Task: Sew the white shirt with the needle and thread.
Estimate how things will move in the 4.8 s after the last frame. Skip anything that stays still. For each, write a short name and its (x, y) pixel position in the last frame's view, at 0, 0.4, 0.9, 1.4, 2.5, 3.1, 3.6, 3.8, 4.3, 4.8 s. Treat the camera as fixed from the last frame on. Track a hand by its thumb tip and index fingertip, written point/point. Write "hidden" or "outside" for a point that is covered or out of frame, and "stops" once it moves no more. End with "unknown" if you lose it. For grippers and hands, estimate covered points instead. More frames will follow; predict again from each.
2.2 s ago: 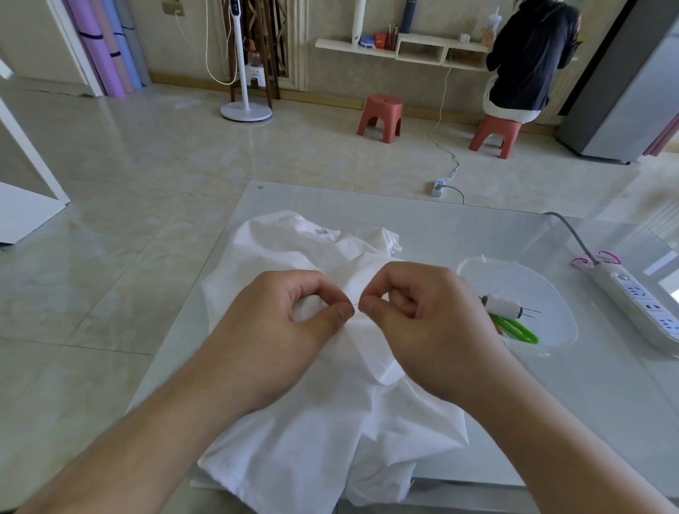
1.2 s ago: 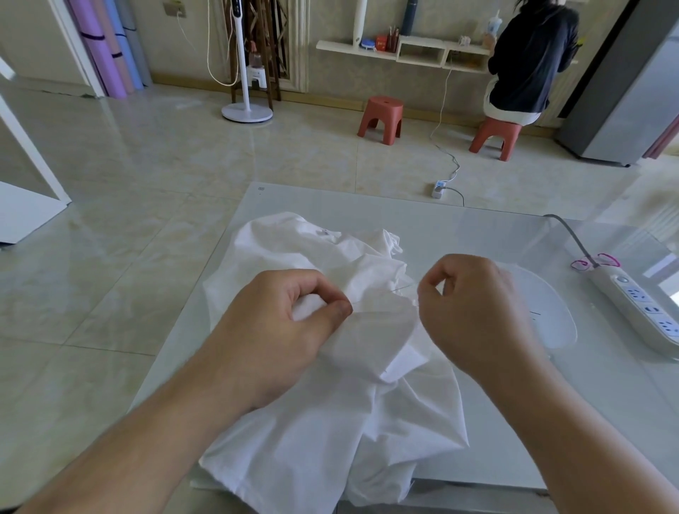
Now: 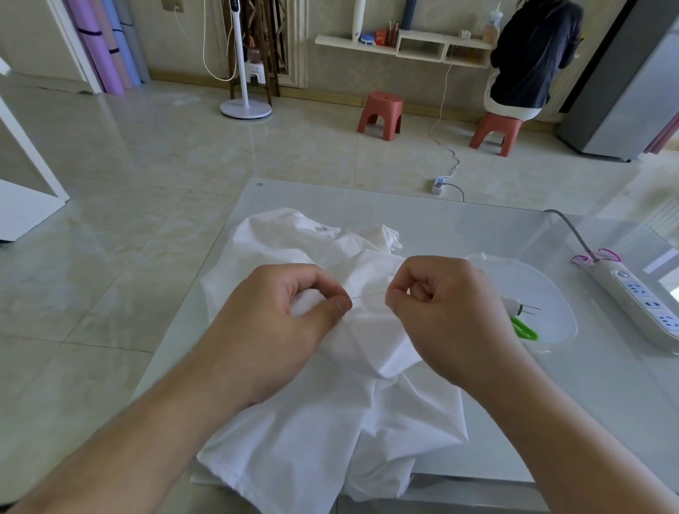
sewing needle with thread: (382, 295) (402, 301) (414, 305) (359, 300) (380, 290) (388, 276) (366, 283) (359, 294) (393, 298) (398, 298)
left hand: (345, 296)/(345, 307) (343, 295)/(343, 307) (341, 293)/(343, 305) (335, 279)/(363, 258) (336, 298)/(337, 323) (325, 284)/(334, 301) (334, 284)/(336, 306) (333, 291)/(341, 312) (339, 293)/(345, 314) (340, 297)/(346, 318)
right hand: (402, 295)/(405, 315) (437, 311)/(418, 315) (449, 319)/(434, 318) (356, 309)/(343, 291) (368, 303)/(368, 317) (413, 284)/(371, 271) (373, 286)/(387, 304) (363, 294)/(377, 307) (361, 297)/(371, 313) (369, 299)/(376, 314)

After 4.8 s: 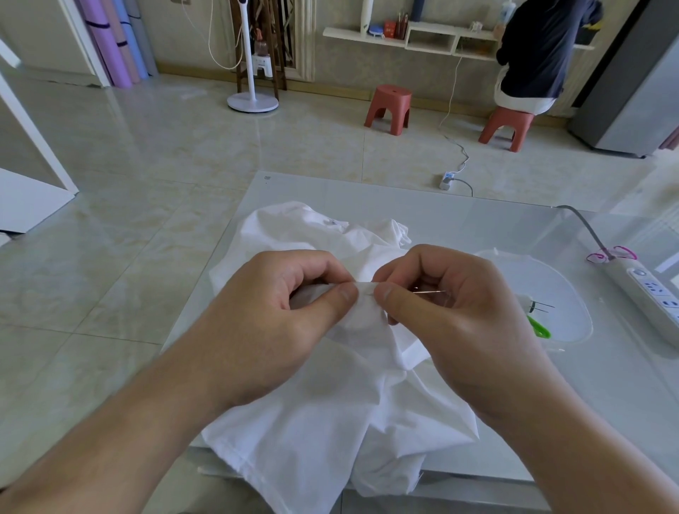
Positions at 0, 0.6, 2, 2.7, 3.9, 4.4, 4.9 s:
sewing needle with thread: (412, 293) (410, 292) (373, 299) (363, 280) (356, 265) (387, 280) (383, 272)
left hand: (352, 290)/(358, 312) (354, 290)/(355, 315) (363, 295)/(362, 310) (350, 279)/(355, 282) (366, 285)/(359, 293) (334, 289)/(331, 305) (339, 284)/(339, 293)
right hand: (381, 293)/(389, 308) (374, 293)/(387, 307) (374, 314)/(383, 318) (388, 301)/(378, 295) (360, 294)/(356, 278) (397, 265)/(396, 267) (400, 280)/(396, 297)

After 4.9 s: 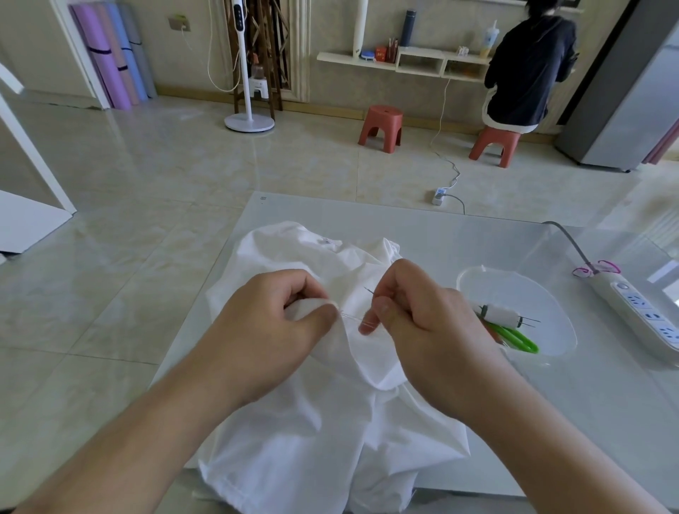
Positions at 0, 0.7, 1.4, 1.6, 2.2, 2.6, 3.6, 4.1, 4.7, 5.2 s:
sewing needle with thread: (371, 293) (389, 278) (414, 266) (432, 266) (367, 287) (397, 279) (397, 284) (403, 288) (368, 307) (371, 297)
left hand: (330, 305)/(330, 313) (350, 311)/(358, 320) (344, 310)/(355, 321) (344, 309)/(350, 321) (340, 307)/(349, 322) stops
right hand: (388, 300)/(384, 317) (405, 292)/(401, 304) (424, 277)/(422, 292) (444, 278)/(437, 289) (354, 309)/(359, 312) (383, 309)/(394, 326) (395, 305)/(391, 290) (416, 303)/(417, 319) (378, 311)/(390, 330) (358, 322)/(358, 315)

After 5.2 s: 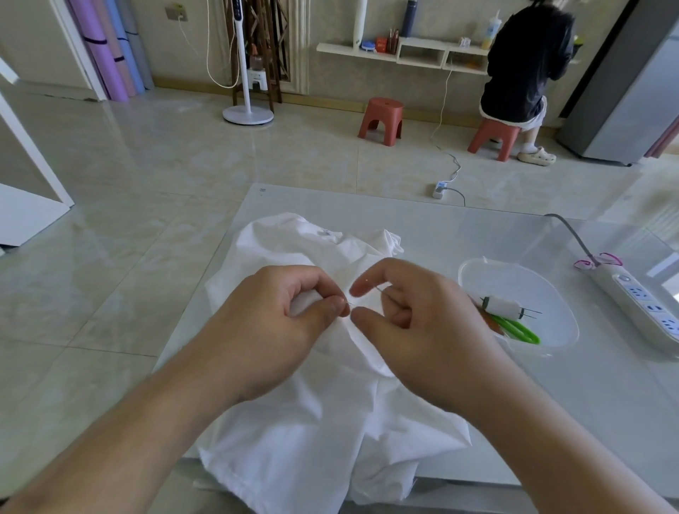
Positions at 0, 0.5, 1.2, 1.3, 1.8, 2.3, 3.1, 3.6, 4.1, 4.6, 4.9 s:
sewing needle with thread: (373, 286) (390, 295) (405, 283) (409, 276) (391, 285) (393, 284) (391, 289) (392, 285) (393, 288) (395, 280) (402, 278)
left hand: (339, 295)/(348, 313) (335, 292)/(342, 306) (329, 283)/(342, 266) (338, 289)/(349, 270) (361, 317)/(356, 283) (353, 319)/(344, 305) (344, 302)/(334, 314) (348, 305)/(338, 311) (351, 305)/(354, 320) (348, 296)/(358, 309) (350, 296)/(356, 309)
right hand: (360, 312)/(360, 304) (404, 299)/(408, 316) (401, 316)/(390, 320) (396, 294)/(378, 284) (374, 292)/(387, 313) (376, 294)/(384, 312) (363, 303)/(371, 321) (374, 298)/(371, 317) (370, 301)/(370, 320) (362, 308)/(382, 309) (375, 302)/(393, 315)

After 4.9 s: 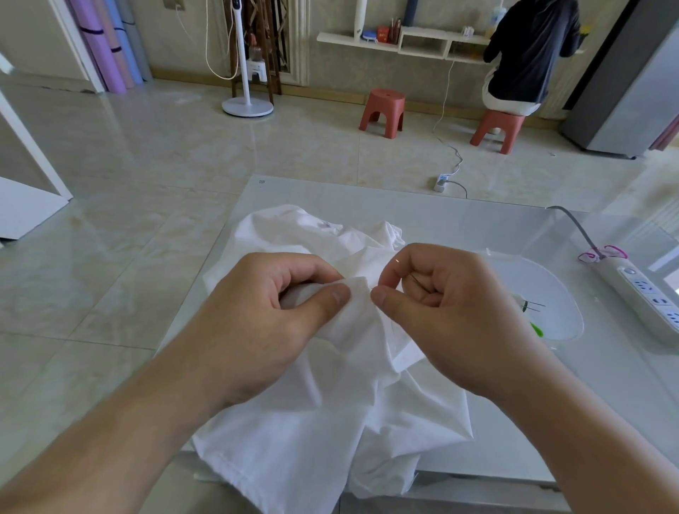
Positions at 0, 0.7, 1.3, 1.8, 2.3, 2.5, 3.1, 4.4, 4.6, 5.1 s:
sewing needle with thread: (404, 269) (365, 276) (369, 292) (372, 291) (371, 293) (375, 286) (376, 274) (370, 277) (368, 289) (374, 297)
right hand: (376, 294)/(394, 307) (378, 284)/(388, 300) (371, 303)/(387, 319) (374, 303)/(388, 315) (379, 307)/(388, 321) (385, 299)/(394, 314) (381, 283)/(385, 297) (381, 286)/(384, 304) (376, 294)/(382, 306) (384, 307)/(389, 312)

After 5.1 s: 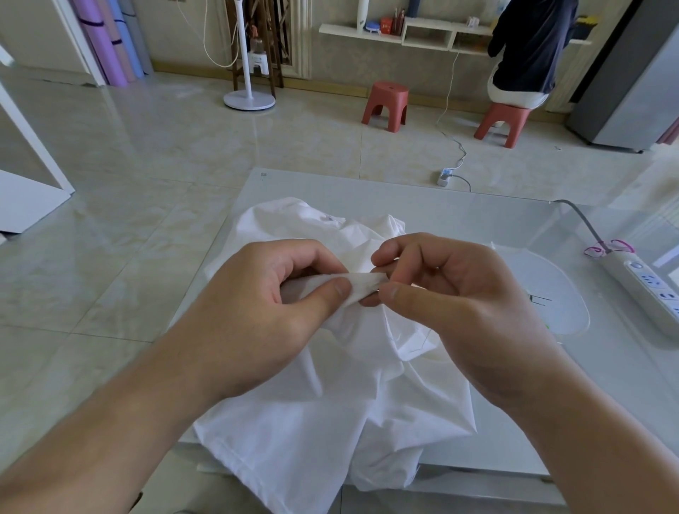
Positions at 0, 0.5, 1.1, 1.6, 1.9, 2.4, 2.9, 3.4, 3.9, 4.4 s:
sewing needle with thread: (378, 289) (377, 291) (373, 296) (371, 298) (367, 297) (367, 297) (367, 309) (364, 304) (362, 293) (358, 286)
left hand: (351, 280)/(357, 290) (346, 287)/(351, 295) (348, 288)/(354, 298) (351, 291)/(352, 301) (352, 292)/(351, 302) (348, 291)/(346, 302) (352, 298)/(350, 311) (360, 304)/(354, 312) (352, 290)/(349, 297) (351, 286)/(354, 296)
right hand: (389, 299)/(393, 305) (388, 303)/(390, 308) (378, 301)/(386, 308) (381, 301)/(387, 306) (376, 300)/(387, 303) (375, 307)/(390, 305) (370, 321)/(389, 316) (366, 326)/(374, 321) (371, 308)/(372, 299) (375, 285)/(368, 275)

